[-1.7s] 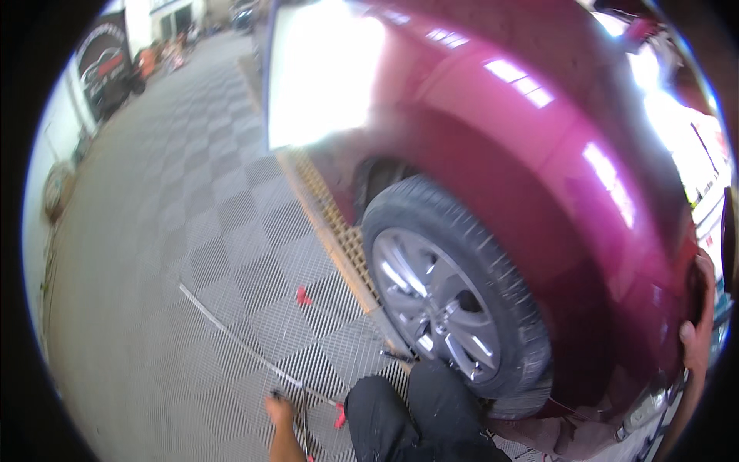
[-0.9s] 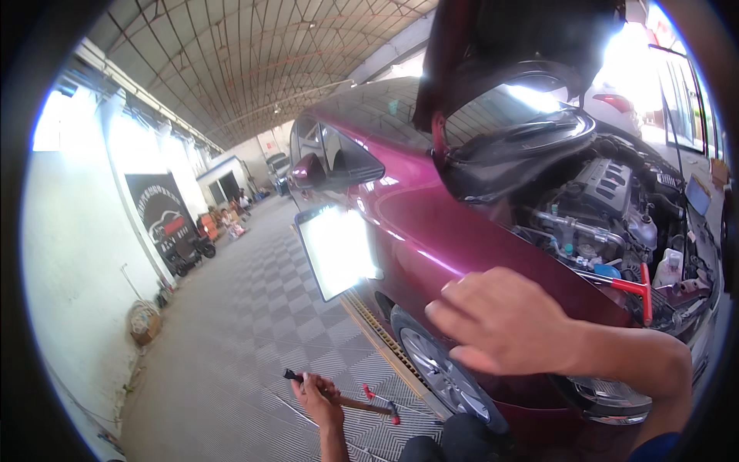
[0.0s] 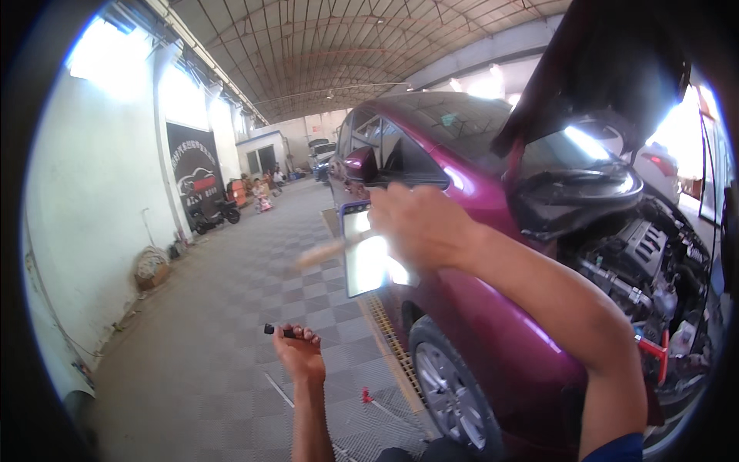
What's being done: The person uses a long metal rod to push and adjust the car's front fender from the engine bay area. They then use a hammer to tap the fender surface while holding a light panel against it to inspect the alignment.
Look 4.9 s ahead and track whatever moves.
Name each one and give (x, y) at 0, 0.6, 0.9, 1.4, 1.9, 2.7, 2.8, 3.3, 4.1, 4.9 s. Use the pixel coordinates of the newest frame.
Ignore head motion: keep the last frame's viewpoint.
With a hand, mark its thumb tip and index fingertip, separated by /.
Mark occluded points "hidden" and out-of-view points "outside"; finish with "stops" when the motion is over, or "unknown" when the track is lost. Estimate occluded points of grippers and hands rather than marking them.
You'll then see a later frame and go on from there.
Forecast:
wooden-handled hammer with red end: (344, 244) (416, 150) (384, 116) (405, 198) (406, 190) (404, 195) (393, 193) (374, 183) (385, 189) (390, 189)
small black and gold tap-down punch: (286, 333) (380, 234) (396, 229) stops
left hand: (275, 327)/(290, 328) (388, 229)/(391, 230) (391, 223)/(400, 227) (397, 227)/(403, 231) (399, 226)/(404, 230) (400, 227)/(403, 231) (399, 229)/(403, 231) (397, 227)/(405, 232) stops
right hand: (393, 232)/(391, 222) (427, 140)/(430, 131) (408, 144)/(412, 133) (426, 178)/(420, 169) (421, 175)/(419, 166) (422, 182)/(422, 176) (417, 175)/(416, 169) (414, 169)/(412, 160) (417, 172)/(416, 164) (422, 171)/(420, 164)

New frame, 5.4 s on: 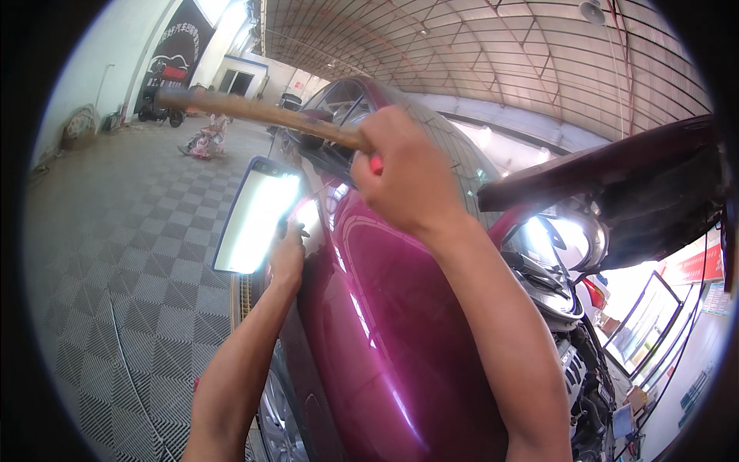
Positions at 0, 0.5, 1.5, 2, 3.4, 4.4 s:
wooden-handled hammer with red end: (271, 114) (317, 165) (287, 123) (277, 109) (286, 127) (260, 130)
small black and gold tap-down punch: (290, 228) (291, 229) (284, 235) (290, 234) hidden (211, 344)
left hand: (294, 215)/(303, 229) (297, 219)/(303, 232) (290, 222)/(298, 235) (297, 224)/(304, 236) (294, 216)/(301, 228) (213, 332)/(224, 342)
right hand: (364, 160)/(368, 147) (370, 182)/(369, 172) (374, 149)/(374, 141) (370, 171)/(370, 164) (372, 172)/(374, 163) (363, 175)/(371, 145)

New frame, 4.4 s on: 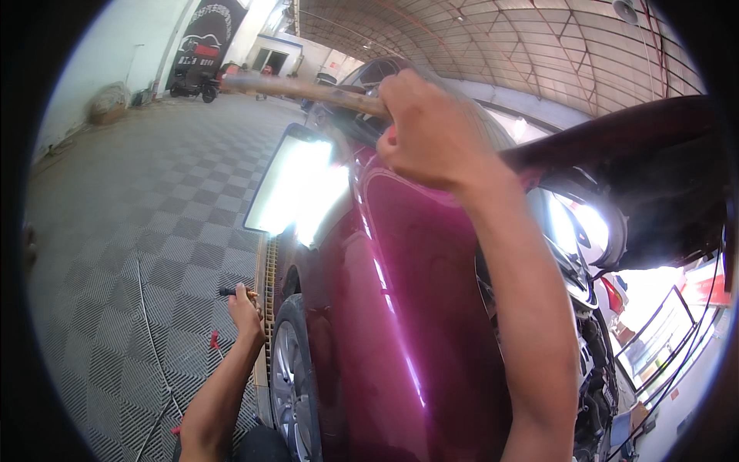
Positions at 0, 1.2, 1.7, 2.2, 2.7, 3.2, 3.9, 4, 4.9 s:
wooden-handled hammer with red end: (306, 91) (304, 157) (314, 111) (356, 157) (322, 178) (273, 157) (295, 169) (274, 119) (334, 178)
small black and gold tap-down punch: (238, 292) (318, 204) (264, 235) (305, 233) (305, 232) (299, 234) (297, 230) (295, 230) (305, 227)
left hand: (241, 281)/(250, 292) (326, 198)/(323, 196) (277, 227)/(287, 238) (307, 221)/(310, 228) (309, 220)/(312, 229) (302, 223)/(308, 232) (302, 221)/(309, 228) (301, 222)/(308, 229) (309, 216)/(315, 225)
right hand: (388, 130)/(396, 108) (372, 168)/(376, 158) (368, 138)/(373, 128) (353, 159)/(361, 158) (353, 165)/(353, 156) (344, 153)/(343, 145) (352, 157)/(353, 148) (346, 150)/(347, 143) (358, 173)/(358, 164)

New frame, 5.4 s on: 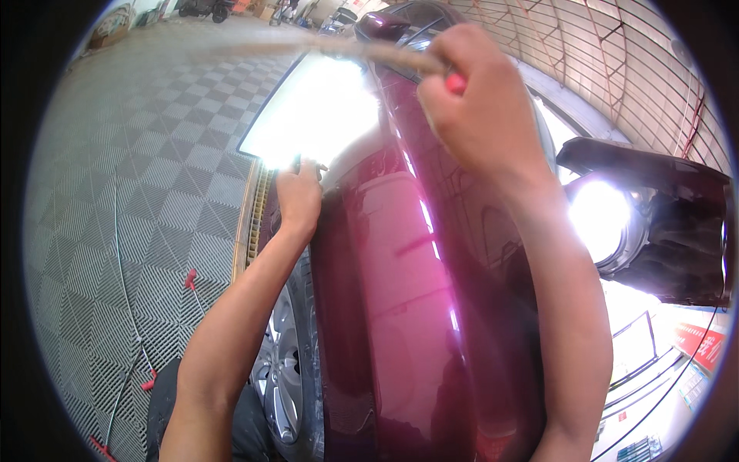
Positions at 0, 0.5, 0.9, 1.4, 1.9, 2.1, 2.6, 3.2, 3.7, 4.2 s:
wooden-handled hammer with red end: (329, 46) (375, 32) (316, 38) (371, 97) (409, 37) (359, 81) (338, 83) (399, 57) (357, 116) (372, 49)
small black and gold tap-down punch: (305, 164) (318, 159) (315, 162) (314, 156) (314, 153) (326, 153) (319, 156) stops
left hand: (313, 153)/(318, 161) (324, 146)/(328, 159) (322, 150)/(326, 160) (320, 140)/(327, 153) (318, 138)/(324, 152) (332, 139)/(331, 149) (326, 141)/(326, 152) stops
right hand: (431, 77)/(431, 66) (418, 87)/(422, 78) (415, 100)/(421, 90) (422, 105)/(425, 90) (428, 63)/(431, 59) (416, 102)/(422, 96) (416, 86)/(419, 75) (409, 92)/(412, 78) (412, 105)/(413, 94) (416, 86)/(421, 75)

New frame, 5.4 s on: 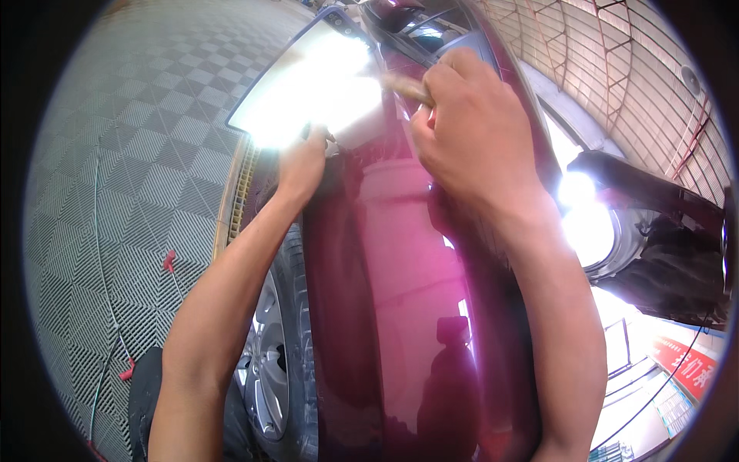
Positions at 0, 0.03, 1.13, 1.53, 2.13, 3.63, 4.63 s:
wooden-handled hammer with red end: (398, 84) (382, 98) (368, 91) (348, 45) (379, 100) (353, 66) (364, 107)

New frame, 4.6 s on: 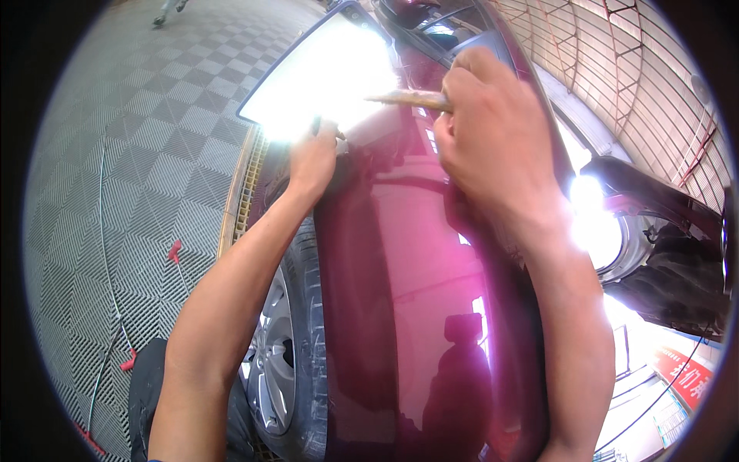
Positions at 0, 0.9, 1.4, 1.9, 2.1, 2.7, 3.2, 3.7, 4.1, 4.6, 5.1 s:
wooden-handled hammer with red end: (387, 98) (471, 14) (408, 67) (371, 47) (408, 37) (477, 18) (416, 88) (330, 61) (300, 62) (348, 224) (400, 164)
small black and gold tap-down punch: (326, 129) (317, 131) (322, 132) (325, 132) (326, 133) (324, 130) (326, 130) (226, 241) (177, 299) (180, 341) (165, 356)
left hand: (333, 116)/(333, 125) (327, 117)/(327, 129) (332, 119)/(331, 130) (329, 117)/(330, 128) (335, 117)/(334, 128) (329, 115)/(329, 125) (326, 121)/(326, 127) (226, 224)/(239, 240) (175, 288)/(188, 304) (179, 330)/(190, 344) (165, 345)/(176, 358)
right hand: (456, 94)/(458, 80) (464, 62)/(470, 48) (445, 97)/(455, 89) (464, 80)/(472, 70) (449, 91)/(457, 76) (460, 62)/(473, 49) (447, 102)/(460, 89) (458, 134)/(477, 105) (496, 155)/(512, 121) (487, 247)/(494, 223) (492, 218)/(511, 210)

